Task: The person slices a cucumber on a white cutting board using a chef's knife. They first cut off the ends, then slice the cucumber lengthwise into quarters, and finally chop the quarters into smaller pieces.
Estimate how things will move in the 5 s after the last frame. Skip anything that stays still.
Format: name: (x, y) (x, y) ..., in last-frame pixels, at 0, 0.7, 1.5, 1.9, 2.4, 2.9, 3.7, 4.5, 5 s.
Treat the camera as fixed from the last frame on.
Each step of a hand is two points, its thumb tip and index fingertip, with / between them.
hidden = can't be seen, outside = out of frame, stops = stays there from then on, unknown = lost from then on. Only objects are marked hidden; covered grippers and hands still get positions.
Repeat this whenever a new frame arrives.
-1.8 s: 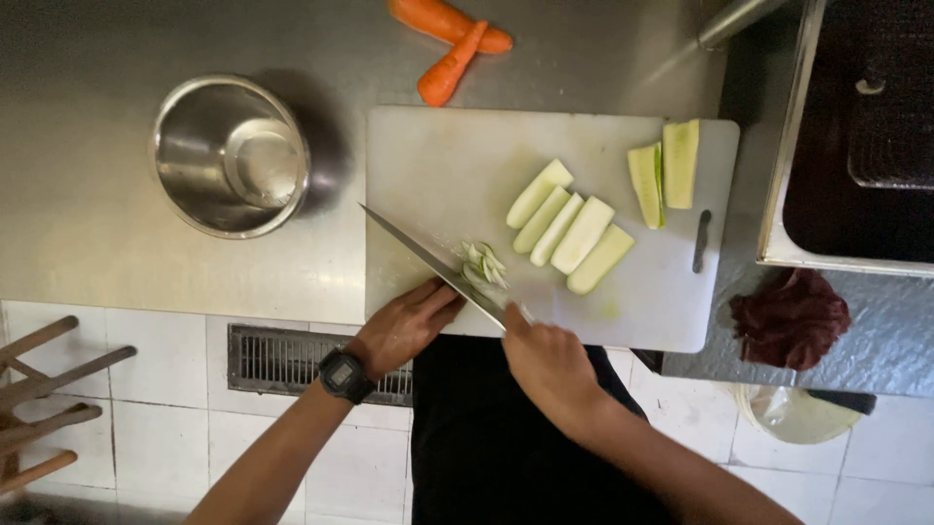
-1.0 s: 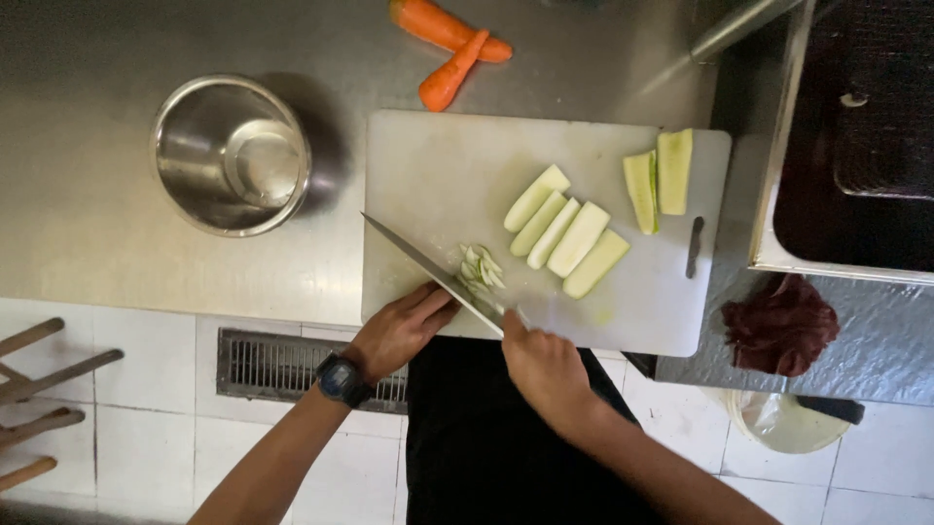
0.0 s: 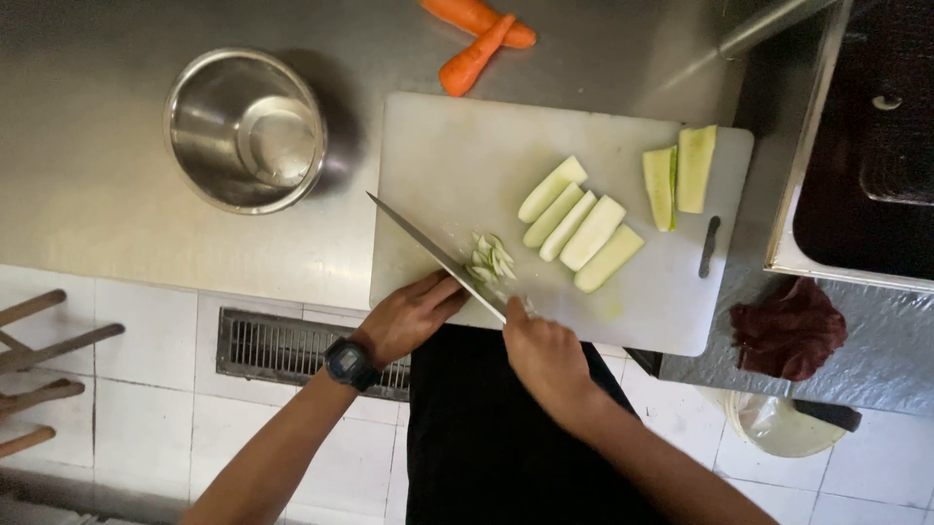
chef's knife: (455, 268) (443, 262) (437, 258) (440, 266) (439, 264) (432, 263) (441, 272) (552, 222) (538, 247)
green-skinned cucumber piece: (474, 276) (476, 279) (474, 276) (473, 281) (473, 278) (469, 280) (468, 280) (458, 289) (452, 295)
left hand: (459, 300)/(468, 295) (460, 303)/(466, 298) (457, 304)/(467, 296) (457, 306)/(463, 302) (457, 304)/(463, 298) (456, 304)/(462, 299) (461, 304)/(467, 291) (489, 298)/(504, 266) (468, 246)/(451, 241)
right hand: (516, 326)/(519, 322) (508, 311)/(509, 306) (501, 310)/(505, 307) (503, 320)/(504, 315) (508, 312)/(507, 309) (497, 314)/(499, 306) (498, 312)/(507, 308) (569, 287)/(576, 297) (565, 312)/(582, 324)

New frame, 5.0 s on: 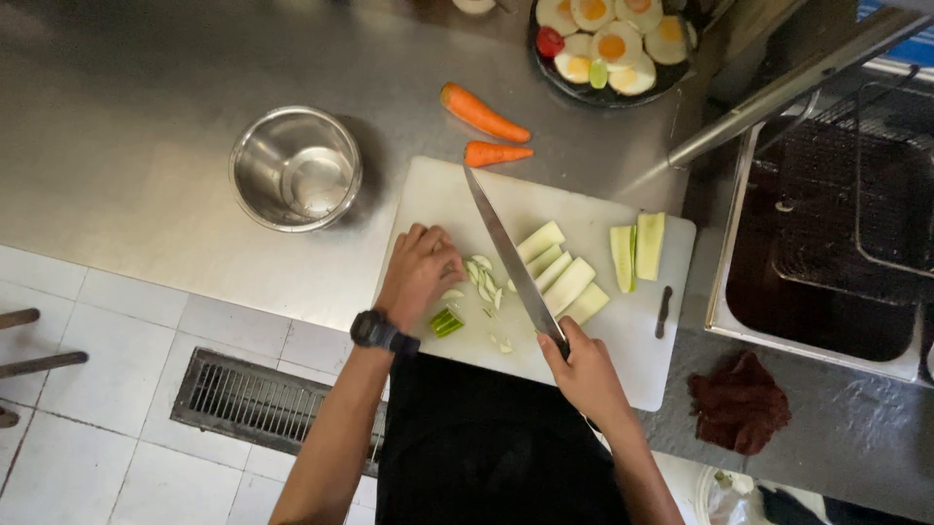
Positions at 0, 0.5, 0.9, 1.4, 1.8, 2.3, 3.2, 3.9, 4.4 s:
chef's knife: (522, 283) (514, 269) (507, 273) (485, 280) (477, 301) (538, 292) (488, 305) (464, 294) (537, 336)
pile of thin cucumber slices: (482, 281) (472, 275) (464, 266) (455, 256) (458, 256) (455, 236) (435, 241) stops
left hand: (465, 278)/(452, 272) (513, 342)/(502, 341) (499, 288)/(500, 293) (478, 341)/(485, 330) (454, 256)/(442, 262) (473, 266)/(466, 267) (485, 286)/(482, 288) (466, 334)/(498, 310) (410, 291)/(447, 246)
right hand: (541, 339)/(554, 352) (536, 327)/(557, 312) (526, 332)/(544, 324) (489, 347)/(512, 346) (480, 369)/(501, 372) (570, 361)/(589, 351) (516, 380)/(529, 355) (497, 334)/(519, 264) (584, 401)/(595, 315)

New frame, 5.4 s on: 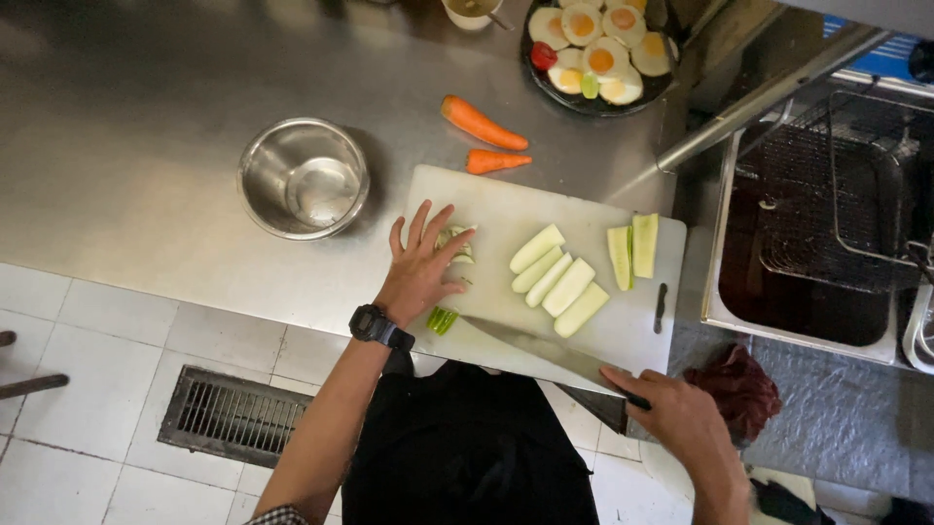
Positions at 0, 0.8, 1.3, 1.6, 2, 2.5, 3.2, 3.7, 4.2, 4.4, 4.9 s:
chef's knife: (558, 354) (558, 347) (569, 306) (614, 316) (580, 339) (583, 324) (562, 301) (536, 294) (534, 297) (526, 274) (533, 291)
green-skinned cucumber piece: (441, 319) (441, 319) (441, 319) (441, 319) (441, 319) (441, 319) (530, 307) stops
pile of thin cucumber slices: (457, 245) (454, 243) (443, 240) (437, 245) (458, 242) (447, 247) stops
bunch of pale cucumber strips: (556, 280) (556, 280) (556, 280) (556, 280) (558, 280) (575, 265) (583, 260) stops
left hand: (462, 294)/(472, 233) (450, 241)/(444, 250) (486, 321)/(481, 234) (482, 296)/(488, 224) (480, 316)/(482, 229) (432, 276)/(427, 264) (531, 318)/(534, 300) (526, 314)/(518, 313) (519, 305)/(511, 320) (528, 307)/(517, 318) (528, 306)/(517, 315)
right hand: (631, 409)/(603, 367) (629, 402)/(603, 360) (634, 377)/(615, 331) (667, 399)/(656, 357) (620, 398)/(607, 360) (613, 392)/(613, 355) (579, 361)/(579, 337) (554, 355)/(554, 337) (551, 350)/(562, 333) (544, 319)/(549, 321) (550, 336)/(553, 340)

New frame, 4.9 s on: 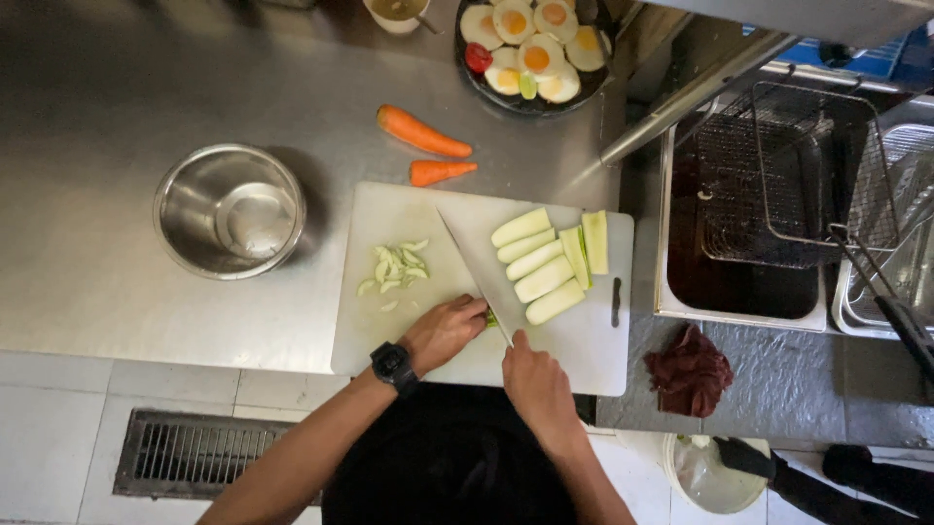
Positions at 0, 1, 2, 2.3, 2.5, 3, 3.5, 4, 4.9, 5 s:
chef's knife: (489, 305) (476, 291) (475, 285) (472, 283) (480, 302) (469, 284) (477, 305) (469, 295) stops
right hand: (510, 350)/(515, 351) (499, 341)/(506, 336) (496, 332)/(504, 322) (493, 327)/(500, 325) (500, 351)/(509, 348) (494, 330)/(502, 325) (501, 350)/(511, 338) (493, 339)/(505, 327) stops

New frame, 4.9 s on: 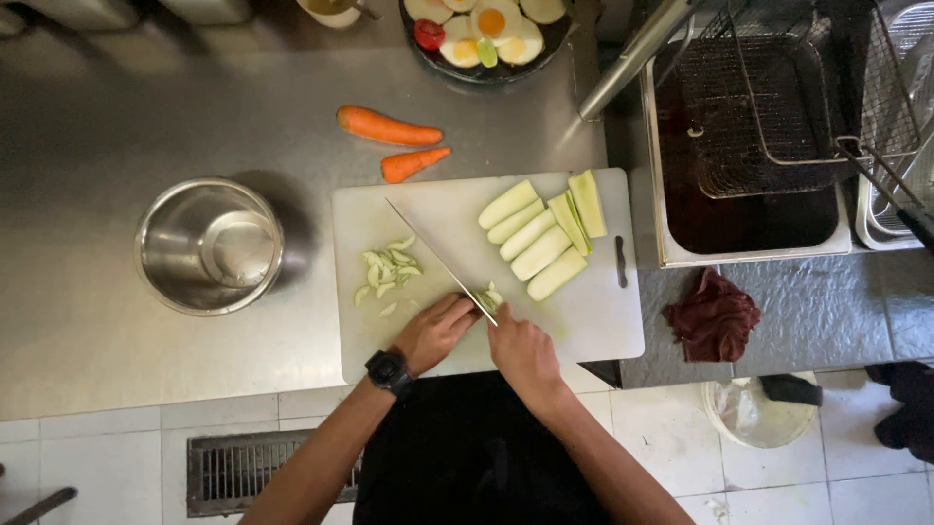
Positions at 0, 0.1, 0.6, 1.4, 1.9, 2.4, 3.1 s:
left hand: (480, 316)/(475, 319) (479, 314)/(479, 315) (481, 314)/(476, 315) (476, 314)/(478, 312) (476, 319)/(475, 317) (465, 313)/(466, 311) (404, 288)/(400, 289)
right hand: (493, 324)/(505, 311) (491, 321)/(502, 310) (502, 343)/(511, 330) (488, 325)/(499, 312) (492, 339)/(503, 335) (501, 331)/(516, 336) (499, 328)/(515, 313)

